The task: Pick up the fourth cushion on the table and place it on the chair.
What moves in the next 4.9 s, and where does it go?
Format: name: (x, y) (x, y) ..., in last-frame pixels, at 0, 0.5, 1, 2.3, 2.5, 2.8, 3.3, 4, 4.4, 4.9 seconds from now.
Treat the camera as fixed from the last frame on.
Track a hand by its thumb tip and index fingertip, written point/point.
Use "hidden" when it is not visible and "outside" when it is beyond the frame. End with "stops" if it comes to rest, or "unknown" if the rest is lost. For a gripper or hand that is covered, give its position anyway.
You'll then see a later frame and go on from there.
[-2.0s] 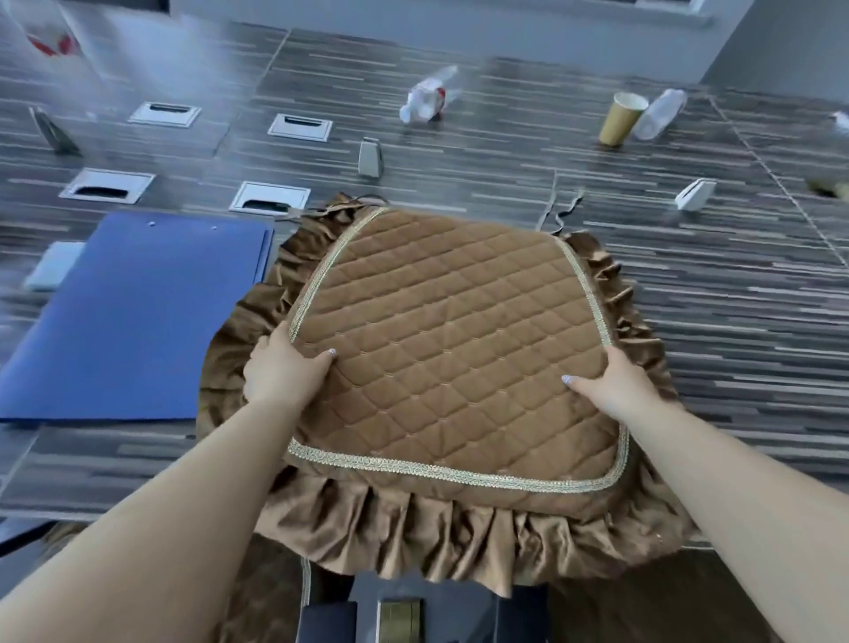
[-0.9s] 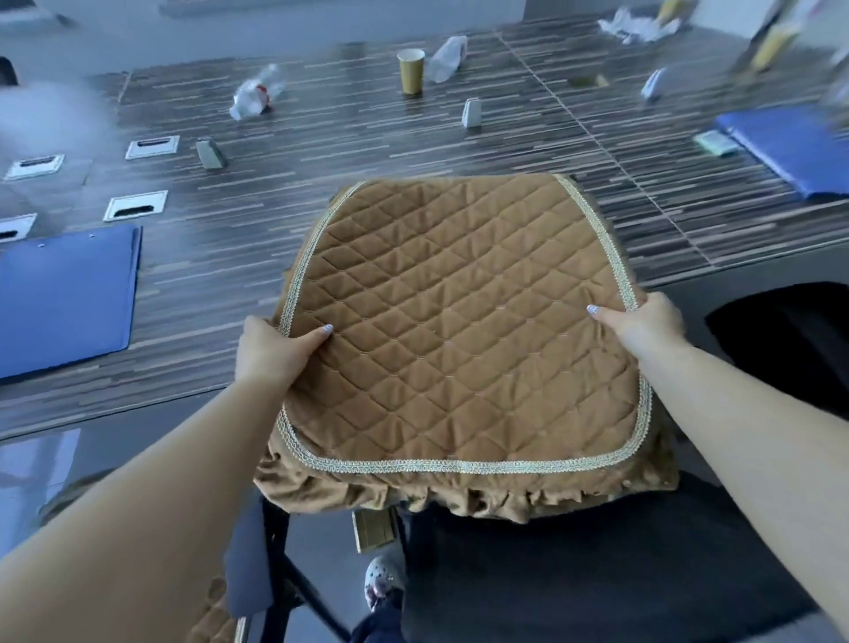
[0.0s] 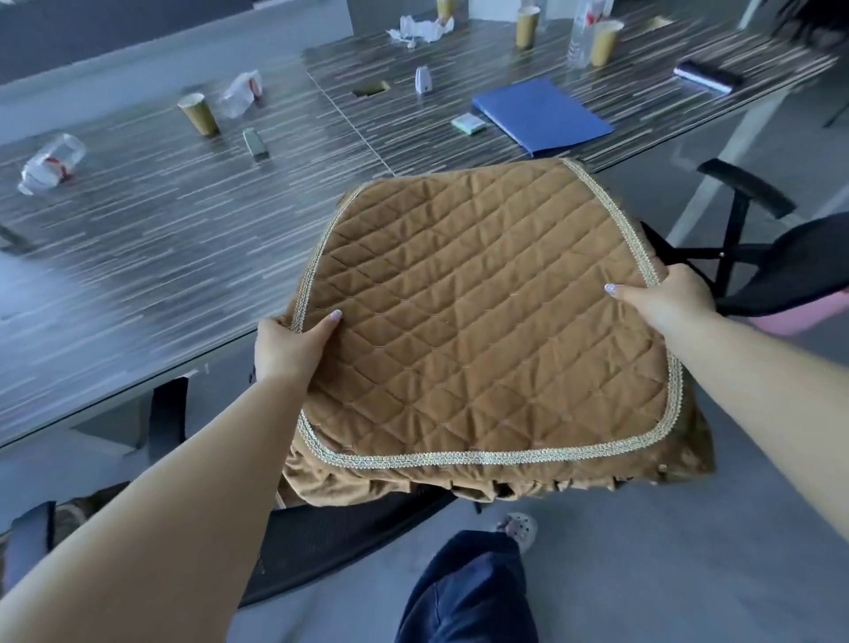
brown quilted cushion: (484, 325) (583, 189) (677, 129) outside outside (826, 36) (789, 133) (773, 211) (688, 213) (626, 263)
left hand: (338, 308)/(295, 323) (460, 189)/(415, 213) (554, 145)/(511, 167) outside outside/(739, 3) (742, 12)/(723, 21) (680, 156)/(660, 181) (674, 246)/(660, 273) (622, 257)/(590, 280) (590, 311)/(567, 323)
right hand: (604, 286)/(639, 288) (665, 166)/(697, 165) (741, 115)/(760, 116) outside outside (759, 54)/(762, 9) (766, 126)/(765, 125) (761, 183)/(765, 177) (685, 182)/(692, 164) (663, 246)/(670, 225)

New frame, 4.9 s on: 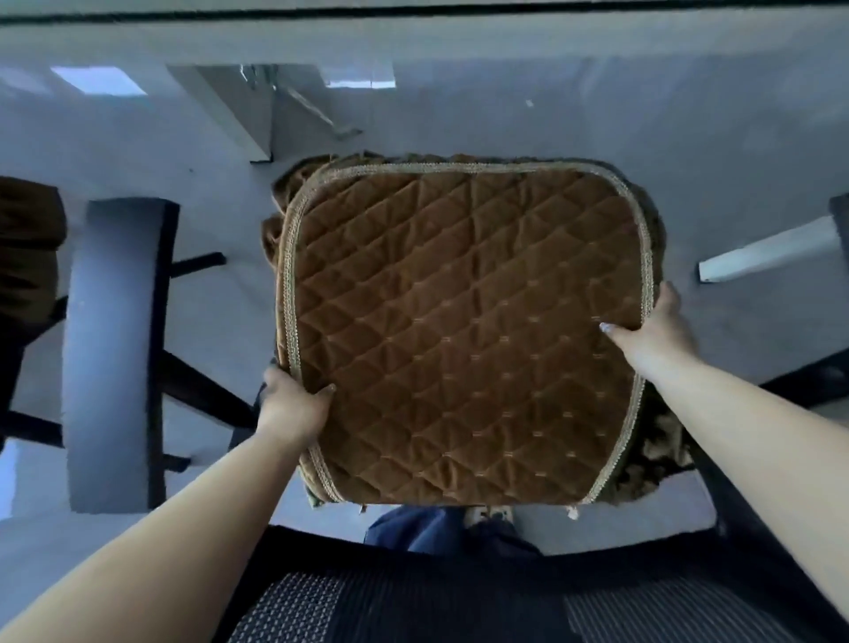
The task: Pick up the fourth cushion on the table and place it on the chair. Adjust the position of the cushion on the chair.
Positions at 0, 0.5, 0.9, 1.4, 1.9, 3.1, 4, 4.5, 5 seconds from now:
brown quilted cushion: (467, 331) (471, 344) (469, 339) (469, 333) (471, 337) (318, 245) stops
left hand: (329, 382)/(283, 374) (339, 398)/(282, 378) (432, 318)/(432, 248) (435, 416)/(409, 329) (415, 390)/(370, 308) (224, 378)/(217, 347) unknown
right hand: (608, 322)/(671, 282) (611, 337)/(669, 299) (487, 324)/(503, 248) (503, 426)/(519, 337) (560, 391)/(576, 306) (269, 316)/(287, 275) unknown

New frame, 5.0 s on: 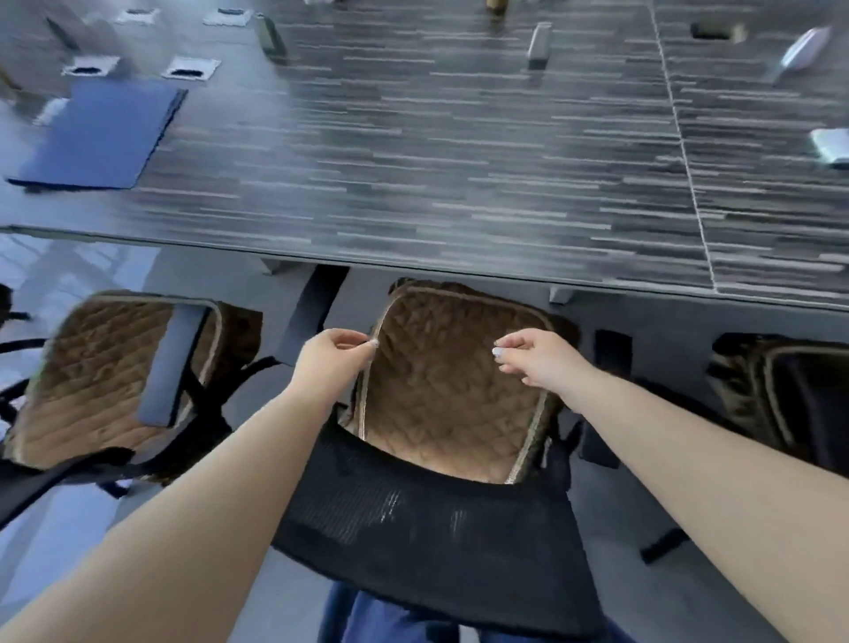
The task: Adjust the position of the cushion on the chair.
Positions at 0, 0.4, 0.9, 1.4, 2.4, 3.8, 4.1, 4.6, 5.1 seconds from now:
brown quilted cushion: (451, 384) (451, 384) (454, 376) (453, 382) (454, 386) (417, 376) stops
left hand: (376, 339)/(370, 340) (407, 330)/(405, 328) (411, 355)/(391, 321) (407, 365)/(386, 326) (389, 373)/(367, 345) (399, 359)/(391, 352) (297, 351)/(296, 346) outside outside
right hand: (492, 349)/(492, 347) (505, 381)/(515, 377) (512, 394)/(548, 366) (513, 409)/(553, 378) (518, 409)/(563, 377) (432, 358)/(433, 349) (320, 352)/(323, 340) outside outside

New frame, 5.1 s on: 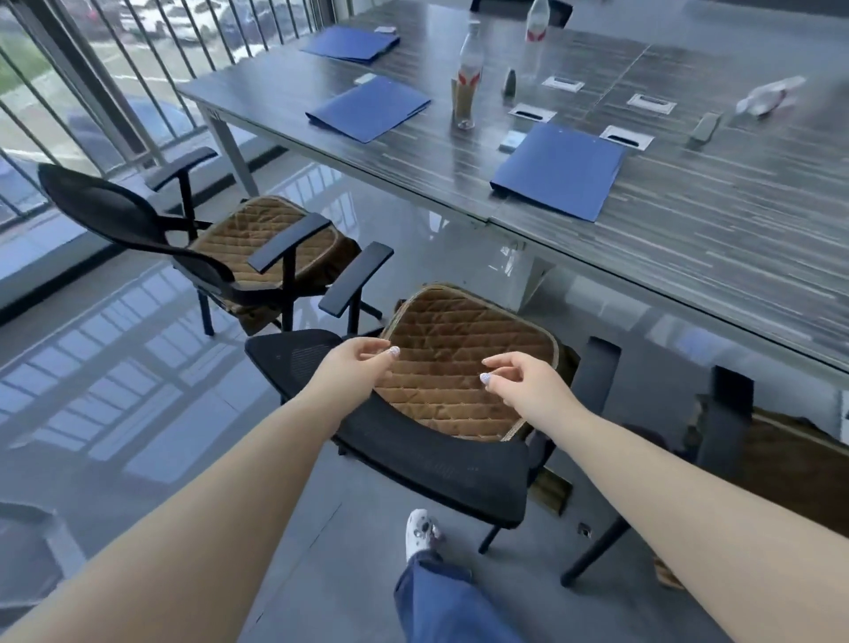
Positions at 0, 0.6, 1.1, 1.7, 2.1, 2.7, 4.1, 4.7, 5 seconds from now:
brown quilted cushion: (458, 365) (458, 365) (457, 365) (457, 361) (452, 345) stops
left hand: (397, 344)/(392, 340) (418, 305)/(412, 310) (420, 338)/(411, 308) (419, 340)/(416, 305) (434, 327)/(430, 321) (302, 218)/(301, 220) (140, 121)/(148, 129) (231, 204)/(238, 205) (241, 229)/(245, 209)
right hand: (481, 373)/(480, 362) (484, 348)/(488, 347) (503, 391)/(539, 371) (504, 393)/(544, 384) (460, 347)/(471, 343) (324, 235)/(328, 230) (181, 141)/(187, 142) (260, 225)/(273, 230) (287, 258)/(318, 255)

